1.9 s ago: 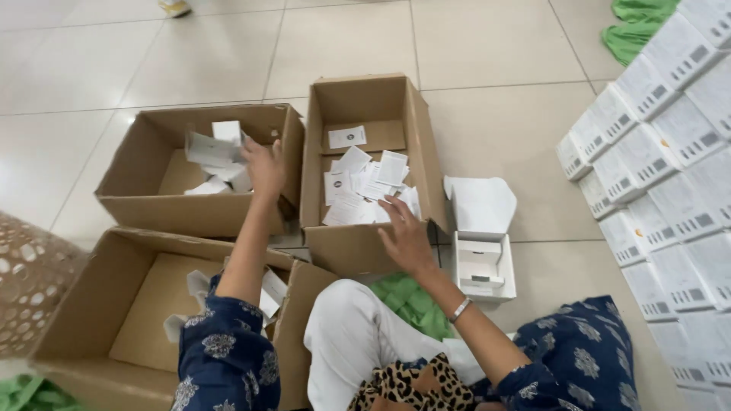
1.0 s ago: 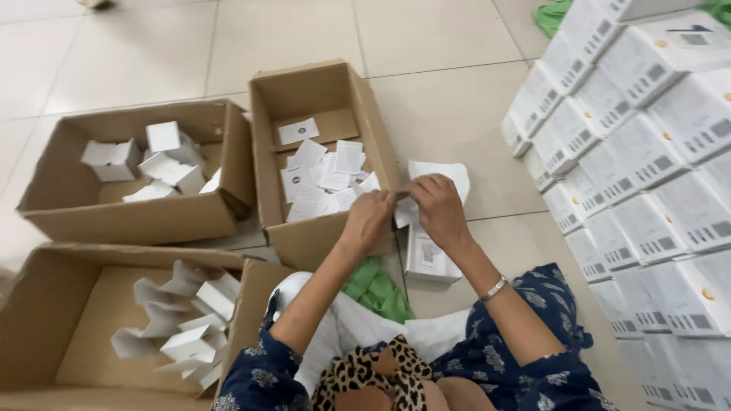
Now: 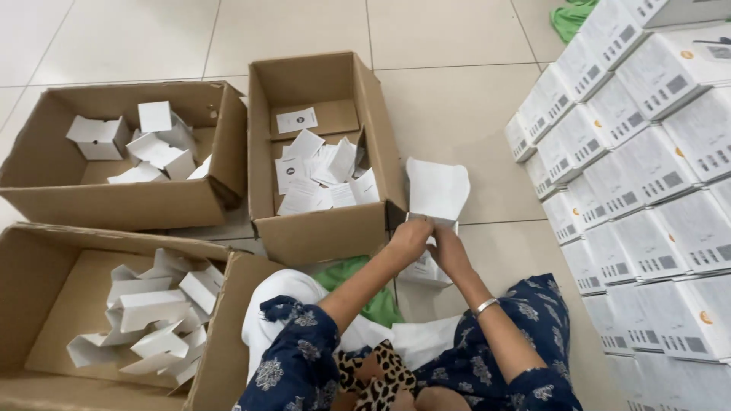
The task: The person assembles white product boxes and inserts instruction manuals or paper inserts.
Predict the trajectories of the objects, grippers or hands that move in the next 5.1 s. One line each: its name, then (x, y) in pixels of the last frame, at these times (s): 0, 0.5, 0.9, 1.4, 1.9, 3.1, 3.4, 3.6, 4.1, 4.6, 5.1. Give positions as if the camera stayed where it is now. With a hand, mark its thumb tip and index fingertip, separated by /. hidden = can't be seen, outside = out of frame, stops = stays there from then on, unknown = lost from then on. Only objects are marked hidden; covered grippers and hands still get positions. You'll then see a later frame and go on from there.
white product box: (429, 260) (429, 260) (429, 260) (429, 260) (429, 260) (429, 260) (430, 245) (428, 250) (452, 230) (437, 245) (435, 252)
bunch of paper leaflets: (425, 265) (424, 261) (418, 268) (371, 188) (350, 184) (331, 185) (324, 176) stops
left hand: (422, 234)/(428, 230) (406, 257)/(415, 237) (396, 218)/(401, 190) (352, 224)/(340, 227) (337, 184)/(323, 184) (305, 184)/(301, 178) (405, 167)/(396, 161) (426, 175)/(419, 191) (425, 163)/(437, 180) (416, 178)/(425, 197) (402, 212)/(420, 185)
right hand: (430, 242)/(428, 230) (415, 256)/(419, 236) (422, 255)/(429, 236) (372, 170)/(391, 159) (382, 161)/(390, 145) (368, 187)/(366, 157) (483, 193)/(493, 195) (489, 218)/(477, 231) (523, 200)/(500, 201) (510, 203)/(481, 209) (419, 271)/(425, 222)

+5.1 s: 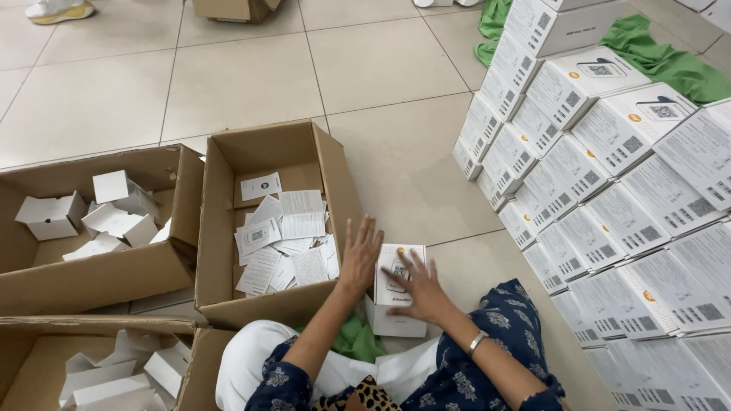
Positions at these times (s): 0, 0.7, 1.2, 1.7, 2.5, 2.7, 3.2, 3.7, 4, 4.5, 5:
white product box: (400, 288) (423, 94) (484, 2) (484, 2) (484, 2) (484, 2) (484, 2) hidden hidden hidden hidden
white product box: (701, 152) (701, 152) (701, 152) outside (410, 278) (410, 275) (423, 280) (412, 272) (416, 276) (414, 295) (414, 295)
small white inner box: hidden hidden hidden hidden hidden hidden hidden (412, 270) (412, 270) (409, 280) (399, 239)
left hand: (364, 253)/(377, 225) (322, 233)/(314, 197) (378, 223)/(364, 191) (705, 166)/(653, 163) (375, 257)/(381, 264) (375, 256)/(384, 262) (445, 312)/(434, 257) (382, 233)/(376, 216) (384, 220)/(383, 198) (401, 307)/(406, 258) (387, 259)/(399, 241)
right hand: (387, 309)/(386, 260) (418, 172)/(400, 150) (472, 233)/(477, 204) outside (441, 280)/(443, 274) (443, 278)/(447, 276) (466, 273)/(454, 270) (418, 305)/(412, 292) (408, 307)/(407, 278) (413, 310)/(407, 277) (414, 251)/(408, 239)

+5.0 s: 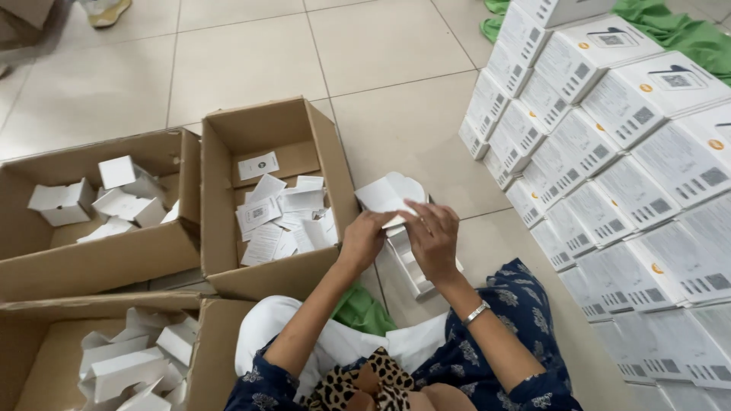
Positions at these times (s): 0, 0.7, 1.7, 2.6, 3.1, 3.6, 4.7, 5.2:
white product box: (420, 263) (420, 263) (420, 263) (420, 263) (420, 263) (420, 263) (405, 273) (407, 266)
small white inner box: (394, 213) (122, 192) (118, 186) stops
folded white cardboard insert: (416, 263) (416, 263) (403, 273) (129, 291) (116, 360) stops
bunch of paper leaflets: hidden hidden hidden (390, 292) (390, 292) (404, 286) (280, 237) (280, 237)
left hand: (382, 233)/(394, 215) (192, 201)/(175, 164) (395, 277)/(392, 257) (103, 299)/(80, 291) (337, 239)/(333, 224) (393, 275)/(396, 265) (387, 255)/(372, 251) (370, 217)/(384, 225)
right hand: (407, 222)/(401, 210) (262, 250)/(254, 226) (417, 272)/(404, 261) (143, 306)/(140, 269) (361, 246)/(359, 237) (401, 308)/(396, 272) (398, 195)/(415, 188) (432, 222)/(422, 229)

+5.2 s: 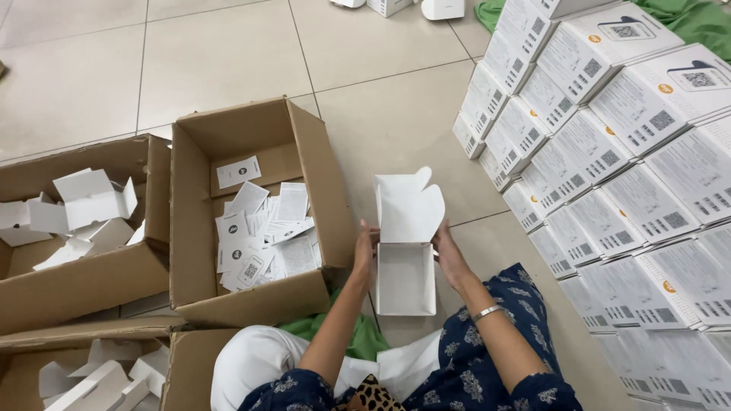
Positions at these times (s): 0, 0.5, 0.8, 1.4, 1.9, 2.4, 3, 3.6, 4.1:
white product box: (405, 272) (405, 251) (402, 261) (388, 105) (405, 14) stops
white product box: (674, 96) (674, 96) (674, 96) (674, 96) (674, 96) (649, 91) (500, 172) (420, 267) (404, 264)
left hand: (366, 222)/(381, 229) (380, 224)/(387, 218) (383, 242)/(380, 227) (324, 230)/(317, 193) (358, 223)/(349, 190) (634, 132)/(603, 120) (463, 182)/(456, 184) (384, 254)/(379, 249) (417, 298)/(407, 258)
right hand: (430, 227)/(420, 233) (440, 243)/(431, 222) (412, 258)/(415, 231) (421, 149)/(398, 129) (421, 222)/(419, 193) (701, 36)/outside (547, 151)/(567, 156) (445, 262)/(456, 264) (456, 249)/(442, 246)

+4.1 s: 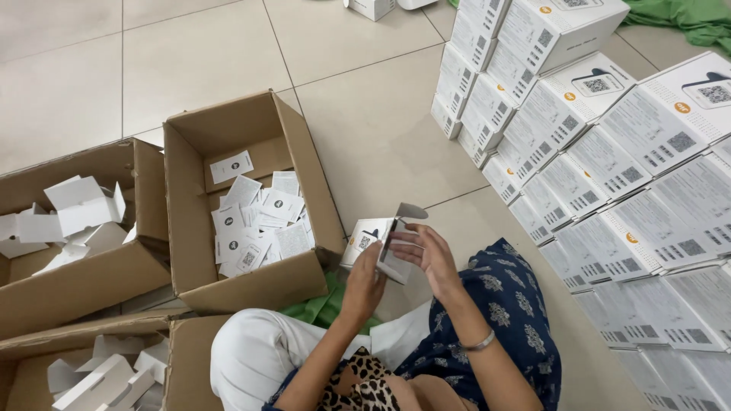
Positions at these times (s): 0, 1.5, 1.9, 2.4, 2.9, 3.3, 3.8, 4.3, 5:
small white inner box: hidden (382, 242) (386, 239) (325, 201) (101, 220) (113, 203) stops
folded white cardboard insert: hidden hidden hidden (391, 251) (391, 251) (391, 251) (385, 228) (159, 278) outside
left hand: (391, 279)/(379, 242) (360, 261)/(367, 231) (366, 260)/(369, 226) (308, 217)/(299, 207) (56, 217)/(31, 238) (314, 210)/(304, 196) (381, 235)/(378, 221) (148, 277)/(126, 270) (262, 239)/(236, 225)
right hand: (423, 229)/(410, 227) (390, 275)/(390, 272) (394, 274)/(394, 270) (330, 253)/(347, 216) (106, 252)/(112, 198) (356, 222)/(360, 217) (390, 233)/(382, 218) (191, 264)/(195, 237) (284, 239)/(287, 220)

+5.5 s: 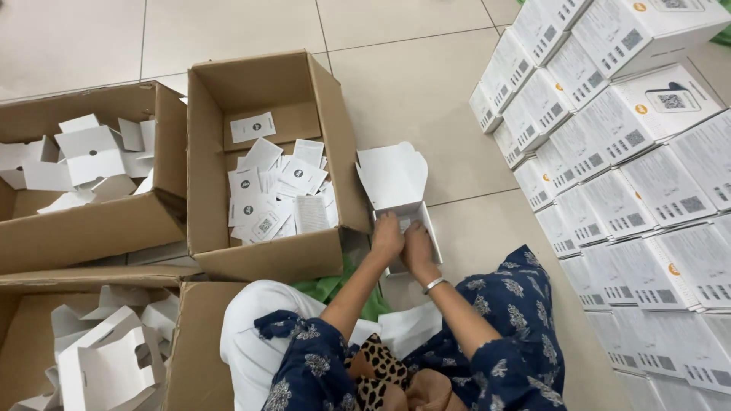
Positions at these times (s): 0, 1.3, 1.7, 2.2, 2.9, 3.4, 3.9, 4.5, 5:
white product box: (405, 234) (405, 234) (405, 234) (392, 236) (405, 226) (408, 251) (406, 155) outside outside
white product box: (651, 25) (651, 25) (651, 25) (651, 25) (651, 25) (651, 25) (651, 25) (651, 25) (627, 6)
bunch of paper leaflets: (403, 232) (344, 172) (278, 199) (263, 218) stops
left hand: (398, 230)/(393, 219) (338, 180)/(343, 175) (260, 199)/(235, 204) (371, 179)/(359, 198) (349, 179)/(367, 188) (369, 211)/(364, 191) (336, 191)/(327, 157) (359, 186)/(352, 153) (605, 32)/(579, 27)
right hand: (397, 245)/(410, 230) (339, 182)/(367, 159) (275, 204)/(297, 172) (422, 170)/(411, 182) (443, 197)/(437, 194) (410, 250)/(413, 210) (406, 197)/(385, 178) (447, 184)/(444, 162) outside

